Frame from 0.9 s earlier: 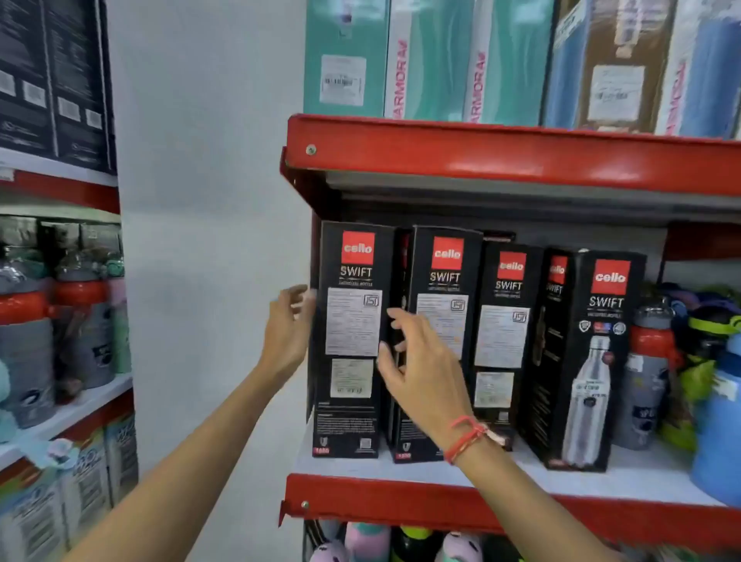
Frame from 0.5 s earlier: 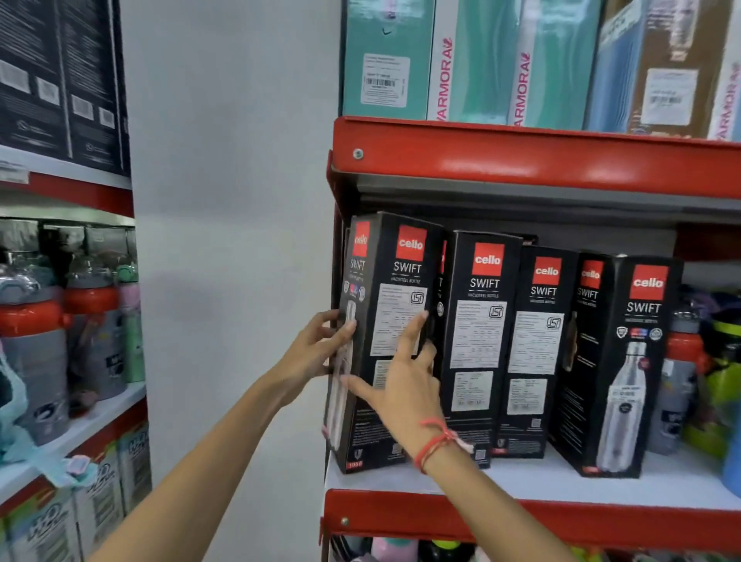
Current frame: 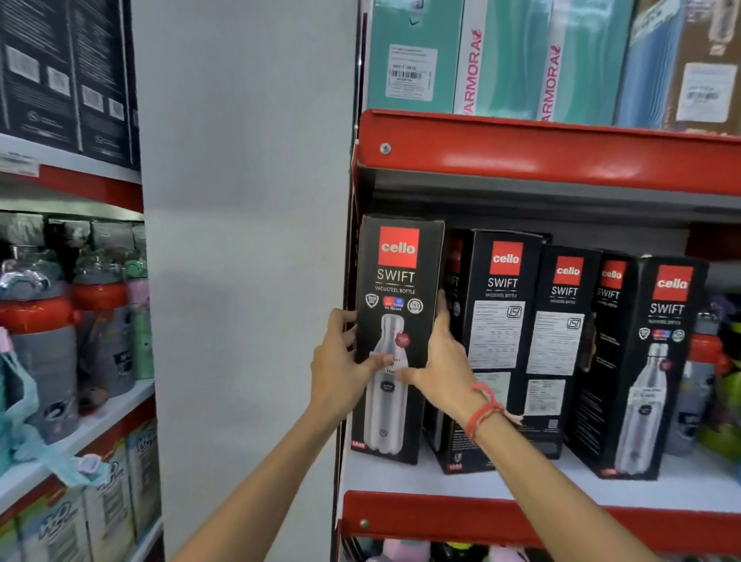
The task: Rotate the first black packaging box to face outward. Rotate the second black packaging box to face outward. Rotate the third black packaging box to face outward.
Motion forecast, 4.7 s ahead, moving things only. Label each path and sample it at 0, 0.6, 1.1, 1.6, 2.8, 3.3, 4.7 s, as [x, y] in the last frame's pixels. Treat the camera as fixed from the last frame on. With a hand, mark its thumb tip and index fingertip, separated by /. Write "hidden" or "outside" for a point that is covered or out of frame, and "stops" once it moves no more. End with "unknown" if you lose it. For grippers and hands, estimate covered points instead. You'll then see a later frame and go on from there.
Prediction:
black Cello Swift bottle box: [556, 351] [556, 351] [556, 351] [556, 351] [553, 352] [586, 365] [561, 350]
left hand: [391, 358]/[361, 328] [396, 353]/[371, 325] [438, 348]/[422, 312] [514, 385]/[464, 313] [467, 375]/[458, 316] [581, 374]/[536, 321] [562, 368]/[527, 321]
right hand: [390, 373]/[440, 286] [426, 356]/[444, 304] [450, 358]/[536, 310] [527, 385]/[556, 290] [528, 340]/[596, 307] [577, 364]/[657, 310] [596, 329]/[620, 282]

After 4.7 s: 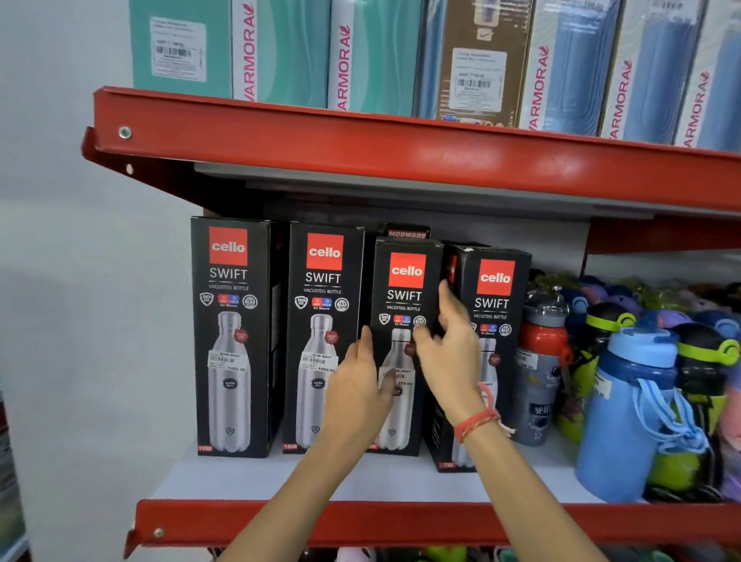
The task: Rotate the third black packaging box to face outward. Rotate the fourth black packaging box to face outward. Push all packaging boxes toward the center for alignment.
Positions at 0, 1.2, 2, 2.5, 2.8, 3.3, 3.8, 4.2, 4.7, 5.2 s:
black Cello Swift bottle box: [233, 337] [209, 347] [205, 355] stops
black Cello Swift bottle box: [321, 337] [321, 337] [321, 337] [318, 337] [316, 341] [313, 355] stops
black Cello Swift bottle box: [401, 345] [401, 341] [401, 341] [401, 341] [401, 341] [401, 341] [401, 341] [401, 343] [406, 361] [411, 367]
left hand: [389, 365]/[362, 317] [97, 422]/[153, 375] [128, 431]/[122, 387] [293, 394]/[276, 385] [285, 395]/[280, 386] [229, 439]/[263, 402] [352, 432]/[360, 404] [388, 387]/[360, 385] [362, 415]/[359, 418] [394, 456]/[372, 430]
right hand: [420, 324]/[446, 277] [190, 440]/[257, 375] [266, 432]/[292, 388] [338, 380]/[356, 369] [335, 389]/[350, 373] [346, 435]/[355, 410] [414, 410]/[411, 395] [419, 393]/[423, 389] [446, 425]/[432, 423] [455, 442]/[437, 435]

